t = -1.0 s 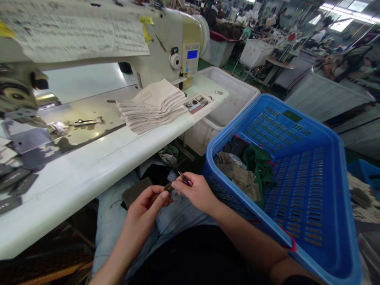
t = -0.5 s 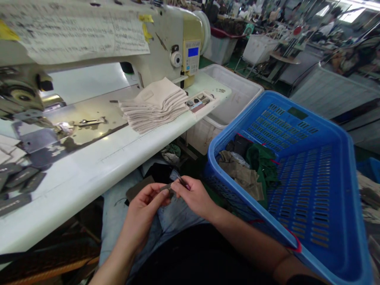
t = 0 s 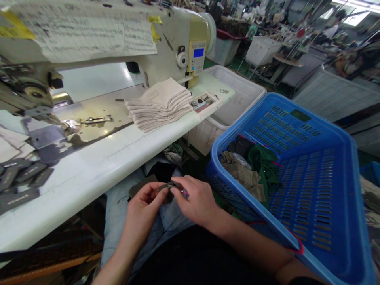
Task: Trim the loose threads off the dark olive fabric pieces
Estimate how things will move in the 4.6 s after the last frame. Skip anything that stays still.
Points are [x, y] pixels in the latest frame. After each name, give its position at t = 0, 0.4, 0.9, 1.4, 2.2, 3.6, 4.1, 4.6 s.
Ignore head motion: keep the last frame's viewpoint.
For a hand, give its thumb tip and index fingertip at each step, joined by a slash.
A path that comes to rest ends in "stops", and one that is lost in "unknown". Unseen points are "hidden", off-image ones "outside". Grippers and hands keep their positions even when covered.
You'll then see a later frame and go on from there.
purple-handled thread snips: [180, 188] [180, 189] [186, 183] [183, 181] [215, 164] [193, 175] [188, 178] [187, 180]
small dark olive label: [167, 190] [168, 190] [170, 191] [170, 191] [163, 189] [177, 185] [172, 186] [172, 185]
left hand: [171, 188]/[167, 187] [171, 189]/[168, 187] [173, 190]/[169, 189] [172, 189]/[170, 191] [166, 184]/[164, 179] [173, 185]/[174, 188] [167, 184]/[169, 188] [171, 185]/[170, 192]
right hand: [173, 189]/[170, 182] [174, 189]/[170, 181] [175, 187]/[175, 179] [175, 185]/[177, 189] [202, 163]/[201, 167] [179, 179]/[182, 184] [176, 181]/[179, 187] [175, 184]/[177, 189]

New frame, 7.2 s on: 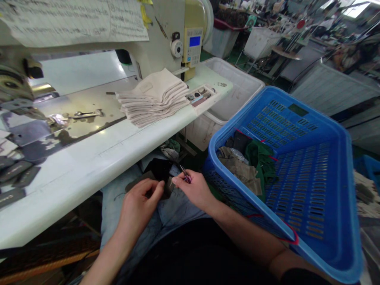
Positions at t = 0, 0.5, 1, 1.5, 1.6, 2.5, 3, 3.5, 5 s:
purple-handled thread snips: [186, 175] [184, 177] [183, 176] [178, 188] [176, 191] [183, 175] [181, 177] [186, 173] [169, 194]
small dark olive label: [169, 185] [168, 185] [169, 187] [164, 181] [165, 181] [167, 185] [165, 186] [168, 184] [161, 194]
left hand: [163, 184]/[162, 192] [165, 185]/[163, 194] [169, 184]/[169, 188] [164, 181]/[163, 186] [164, 181]/[163, 186] [165, 186]/[164, 185] [160, 185]/[158, 192] [168, 189]/[169, 192] [164, 196]/[165, 195]
right hand: [173, 179]/[177, 185] [171, 181]/[174, 187] [172, 181]/[175, 186] [170, 187]/[166, 185] [167, 192]/[164, 192] [168, 178]/[173, 183] [166, 181]/[170, 186] [171, 177]/[174, 182] [164, 194]/[166, 192]

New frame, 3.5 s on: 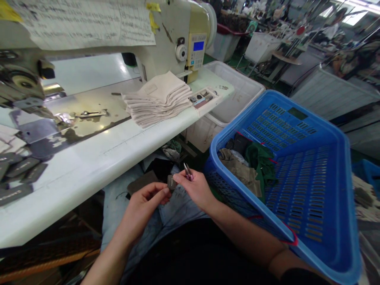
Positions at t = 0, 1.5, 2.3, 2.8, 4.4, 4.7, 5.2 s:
purple-handled thread snips: [188, 173] [171, 193] [184, 179] [182, 185] [177, 187] [163, 186] [181, 179]
small dark olive label: [171, 183] [164, 193] [165, 191] [162, 197] hidden hidden hidden
dark olive fabric piece: [141, 182] [141, 182] [141, 182] [141, 182] [141, 182] [144, 192] [149, 195]
left hand: [171, 188]/[171, 191] [167, 195]/[167, 194] [168, 190]/[169, 190] [165, 191]/[165, 187] unknown
right hand: [173, 176]/[177, 182] [167, 193]/[168, 192] [176, 180]/[176, 183] [168, 188]/[165, 189] [168, 188]/[167, 188] [156, 191]/[156, 187] [164, 184]/[167, 177]

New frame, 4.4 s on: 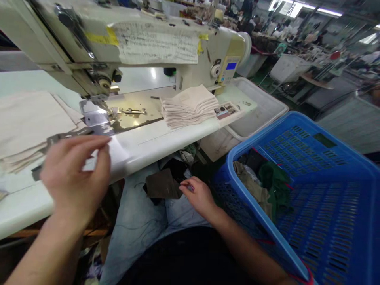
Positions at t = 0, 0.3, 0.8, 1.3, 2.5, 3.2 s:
purple-handled thread snips: [189, 188] [177, 184] [197, 180] [198, 186] [193, 184] [190, 181]
dark olive fabric piece: [162, 185] [166, 183] [177, 186] [179, 192] [195, 203] [195, 200]
right hand: [181, 186]/[180, 187] [170, 187]/[170, 183] [182, 182]/[185, 176] [182, 187]/[188, 188] [179, 189]/[182, 189] [178, 185]/[179, 187]

